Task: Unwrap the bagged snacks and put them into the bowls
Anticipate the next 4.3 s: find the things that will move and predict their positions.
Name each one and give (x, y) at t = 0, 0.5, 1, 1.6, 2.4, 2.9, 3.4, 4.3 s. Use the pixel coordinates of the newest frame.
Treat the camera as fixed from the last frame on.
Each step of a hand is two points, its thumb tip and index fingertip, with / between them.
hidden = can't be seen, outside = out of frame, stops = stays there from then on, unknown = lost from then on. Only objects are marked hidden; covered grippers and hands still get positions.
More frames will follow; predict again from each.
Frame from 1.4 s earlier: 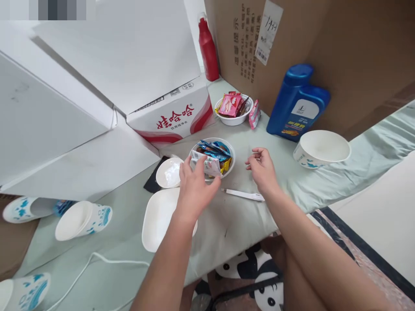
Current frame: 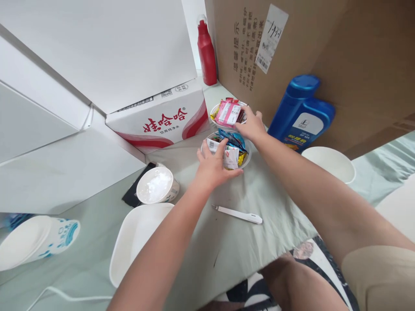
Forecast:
bowl of blue and white snack packets: (228, 151) (227, 140) (228, 133) (231, 119) stops
bowl of pink snack packets: (230, 115) (221, 107) (220, 104) (219, 98) (219, 98) (219, 98) hidden hidden
pink snack packet: (229, 112) (222, 103) (220, 99) (216, 91) (216, 91) hidden hidden hidden
left hand: (241, 173)/(225, 141) (240, 158)/(223, 132) (240, 148)/(222, 126) (228, 145)/(225, 148) (214, 150)/(219, 165) (59, 298)/(65, 289) outside outside
right hand: (235, 126)/(240, 108) (226, 117)/(229, 109) unknown

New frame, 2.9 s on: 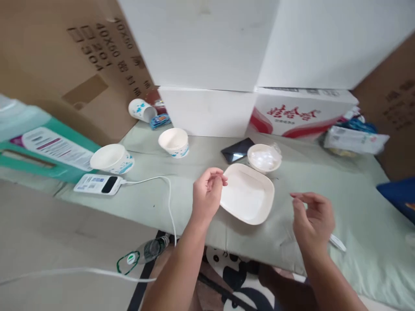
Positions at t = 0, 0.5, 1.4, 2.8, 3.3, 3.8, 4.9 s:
bunch of blue snack packets: (160, 121) (160, 121) (160, 121) (160, 121) (157, 128) (156, 135) (200, 163)
left hand: (222, 176)/(223, 174) (172, 172)/(175, 169) (140, 162)/(150, 158) (133, 166)/(140, 160) (130, 165)/(138, 161) (128, 165)/(135, 162) (188, 174)/(192, 169)
right hand: (292, 198)/(298, 196) (178, 156)/(177, 157) (154, 113)/(156, 109) (159, 130)/(161, 117) (165, 135)/(161, 123) (161, 140)/(156, 127) (186, 186)/(199, 171)

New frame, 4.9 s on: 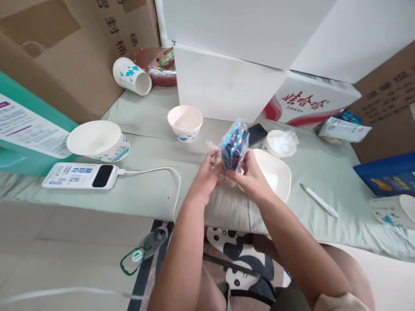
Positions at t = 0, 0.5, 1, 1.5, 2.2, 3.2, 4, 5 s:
paper cup with crumpled plastic: (281, 143) (281, 143) (281, 143) (279, 140) (339, 148) (349, 136) stops
bunch of blue snack packets: (235, 145) (249, 135) (230, 138) (228, 149) stops
wrapped orange snack bundle: (219, 168) (218, 161) (211, 160) (221, 162) stops
paper cup with blue leaf print: (185, 122) (185, 122) (185, 122) (185, 122) (185, 122) (185, 122) (185, 122) (184, 106)
small crumpled plastic wad: hidden (236, 169) (226, 173) (231, 173) stops
left hand: (227, 157)/(220, 152) (224, 153)/(216, 151) (211, 154)/(202, 148) (231, 151)/(228, 144) (278, 158)/(275, 159) (276, 153)/(273, 156) (214, 157)/(219, 163) (176, 157)/(188, 165)
right hand: (225, 171)/(233, 154) (245, 156)/(254, 147) (233, 147)/(242, 144) (289, 152)/(281, 145) (339, 158)/(332, 157) (345, 143)/(357, 132) (271, 176)/(265, 175) (202, 114)/(203, 121)

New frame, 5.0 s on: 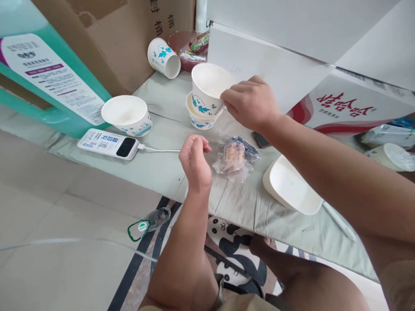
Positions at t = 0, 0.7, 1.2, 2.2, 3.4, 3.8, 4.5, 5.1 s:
white square bowl: (292, 186) (298, 178) (330, 179) stops
bunch of blue snack packets: (244, 146) (244, 146) (244, 146) (244, 143) (292, 196) (298, 201) (306, 209) (306, 205)
clear plastic wrap sheet: hidden hidden hidden hidden (286, 205) (292, 201) (304, 205) (303, 200)
wrapped orange snack bundle: (233, 158) (233, 158) (233, 158) (237, 156) (219, 148) stops
paper cup with blue leaf print: (210, 89) (389, 171) outside (294, 163) stops
white utility knife: (339, 220) (339, 220) (339, 220) (339, 220) (339, 220) (339, 220) (350, 216) (331, 218)
left hand: (196, 137)/(205, 147) (273, 185)/(279, 184) (308, 199)/(317, 191) (244, 162)/(243, 149) (300, 193)/(301, 185) (316, 222)/(310, 201) (316, 210)/(312, 194) (325, 209)/(310, 189)
right hand: (228, 100)/(227, 108) (393, 199)/(386, 197) outside (258, 150)/(251, 146) (303, 215)/(305, 202) (305, 211)/(305, 212) (347, 221)/(348, 222) (331, 234)/(318, 229)

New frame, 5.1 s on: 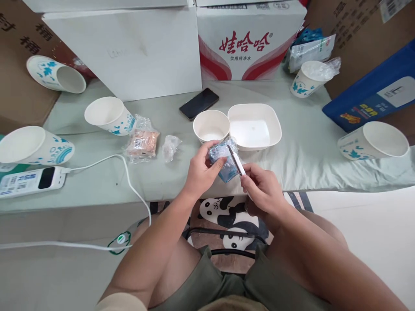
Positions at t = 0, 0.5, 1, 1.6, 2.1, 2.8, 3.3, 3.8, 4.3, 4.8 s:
bunch of blue snack packets: (224, 160) (224, 159) (224, 156) (221, 158) (232, 171) (240, 168) (236, 166) (243, 175) (240, 173) (236, 165)
clear plastic wrap sheet: (224, 155) (225, 154) (224, 149) (221, 153) (233, 170) (244, 169) (225, 164) (246, 172) (245, 175) (242, 182)
white utility knife: (237, 162) (239, 166) (236, 171) (309, 148) (320, 157) stops
left hand: (228, 156)/(221, 143) (225, 157)/(221, 146) (222, 152)/(216, 143) (217, 157)/(208, 148) (225, 168)/(217, 158) (205, 160)/(201, 164) (205, 157)/(204, 159) (222, 164)/(218, 163) (237, 177)/(222, 185) (228, 167)/(225, 173)
right hand: (240, 175)/(235, 175) (244, 179)/(241, 184) (240, 183)/(243, 194) (302, 161)/(300, 163) (274, 167)/(272, 152) (287, 169)/(273, 167) (253, 166)/(250, 167) (268, 153)/(263, 154) (247, 175)/(242, 166) (234, 173)/(241, 165)

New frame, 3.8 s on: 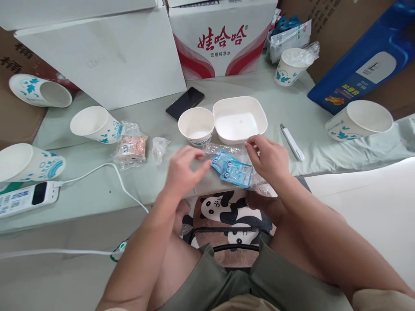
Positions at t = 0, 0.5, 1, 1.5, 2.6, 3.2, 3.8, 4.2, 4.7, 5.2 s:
bunch of blue snack packets: (232, 168) (231, 167) (226, 160) (246, 152) (242, 120) stops
clear plastic wrap sheet: (237, 166) (237, 169) (235, 176) (225, 168) (214, 182) (228, 178) (225, 165) (241, 159) (232, 159) (239, 170)
left hand: (209, 160)/(207, 159) (228, 172)/(214, 181) (217, 163)/(215, 169) (201, 154)/(196, 161) (189, 156)/(183, 166) (212, 154)/(209, 153) (174, 134)/(177, 142) (208, 161)/(195, 140) (223, 190)/(227, 180) (214, 169)/(212, 173)
right hand: (254, 144)/(250, 146) (238, 168)/(233, 160) (226, 168)/(232, 159) (246, 153)/(245, 144) (236, 160)/(239, 141) (245, 149)/(237, 158) (276, 127)/(270, 139) (300, 135)/(312, 124) (234, 186)/(228, 187) (268, 159)/(271, 159)

